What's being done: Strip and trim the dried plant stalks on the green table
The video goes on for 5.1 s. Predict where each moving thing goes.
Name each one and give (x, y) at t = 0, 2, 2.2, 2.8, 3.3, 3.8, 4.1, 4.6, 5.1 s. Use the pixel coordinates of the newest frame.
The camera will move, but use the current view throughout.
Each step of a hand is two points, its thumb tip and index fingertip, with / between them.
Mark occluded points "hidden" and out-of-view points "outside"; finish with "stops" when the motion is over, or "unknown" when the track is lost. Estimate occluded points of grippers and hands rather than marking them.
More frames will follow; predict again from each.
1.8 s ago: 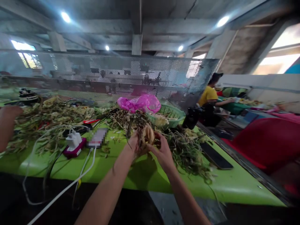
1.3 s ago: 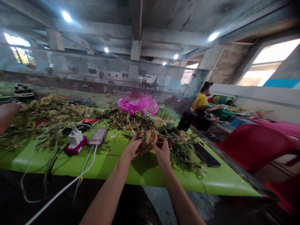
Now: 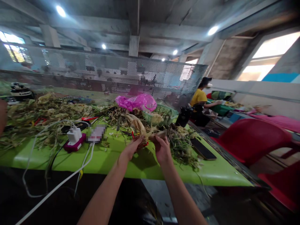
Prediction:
dried corn husk bundle: (139, 128) (131, 132) (141, 133) (147, 135) (145, 131) (152, 129) (154, 129) (155, 132) (157, 132)
strip of dried husk and leaves: hidden hidden (152, 176) (194, 105) hidden hidden hidden hidden hidden

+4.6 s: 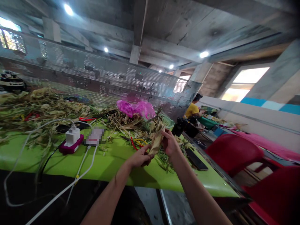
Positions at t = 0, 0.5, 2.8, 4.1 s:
dried corn husk bundle: (157, 139) (158, 139) (153, 138) (147, 141)
left hand: (156, 156)/(155, 151) (155, 154)/(153, 148) (155, 158)/(152, 158) unknown
right hand: (161, 131)/(163, 129) (163, 130)/(167, 130) (180, 101)/(179, 102) (159, 144)/(157, 150)

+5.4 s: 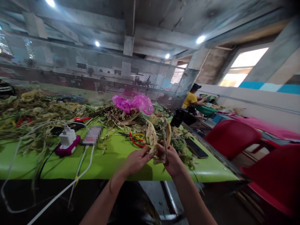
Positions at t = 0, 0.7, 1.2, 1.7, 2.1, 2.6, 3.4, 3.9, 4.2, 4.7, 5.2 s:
dried corn husk bundle: (157, 140) (161, 136) (161, 140) (169, 142) (170, 143) (172, 141) (189, 141) (152, 130) (146, 127) (140, 129) (144, 126)
left hand: (153, 155)/(154, 153) (148, 149)/(147, 150) (138, 139)/(138, 144) (149, 147)/(151, 146) (151, 153)/(151, 148) (154, 157)/(153, 155) (174, 149)/(171, 146) (150, 136)/(152, 135) (144, 132)/(145, 135) (136, 133)/(137, 134) (140, 137)/(141, 138)
right hand: (158, 145)/(158, 144) (157, 141)/(156, 141) (164, 140)/(164, 146) (168, 141)/(163, 140) (166, 142)/(164, 145) (164, 145)/(166, 144) (184, 143)/(179, 139) (151, 125)/(152, 125) (153, 117)/(152, 119) (153, 119)/(152, 122) (141, 134)/(138, 128)

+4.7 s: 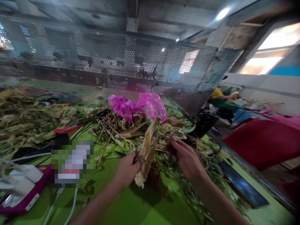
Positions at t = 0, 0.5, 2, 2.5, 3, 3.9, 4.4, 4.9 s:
dried corn husk bundle: (148, 151) (155, 149) (142, 147) (184, 137) (177, 117) hidden hidden hidden
pale dried corn husk with frayed tip: (133, 131) (133, 131) (133, 131) (133, 131) (133, 131) (139, 127) (140, 129) (138, 132)
left hand: (140, 159)/(142, 159) (147, 168)/(149, 167) (144, 153)/(147, 152) (145, 159)/(148, 152) (134, 153)/(139, 153) (131, 150)/(133, 144) (118, 134)/(130, 138) (130, 144)/(129, 147)
right hand: (172, 142)/(167, 143) (150, 166)/(143, 155) (153, 158)/(150, 150) (178, 138)/(180, 133) (182, 104)/(188, 108) (155, 117)/(157, 115) (158, 121)/(158, 119) (156, 122)/(161, 106)

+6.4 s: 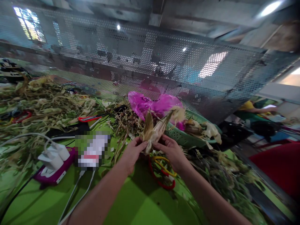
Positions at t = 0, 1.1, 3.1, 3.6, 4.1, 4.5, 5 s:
pale dried corn husk with frayed tip: (156, 131) (180, 144) hidden hidden outside (187, 163) (201, 163)
left hand: (151, 142)/(149, 140) (156, 153)/(155, 151) unknown
right hand: (154, 141)/(153, 136) (154, 146)/(158, 145) unknown

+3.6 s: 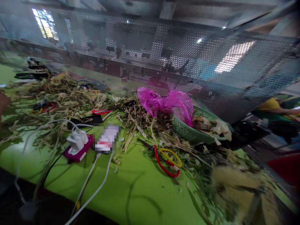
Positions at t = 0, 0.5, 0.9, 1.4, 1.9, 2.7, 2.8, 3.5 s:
pale dried corn husk with frayed tip: hidden (234, 215) (191, 151) (204, 151) (208, 156) (192, 163) (191, 165) (199, 154)

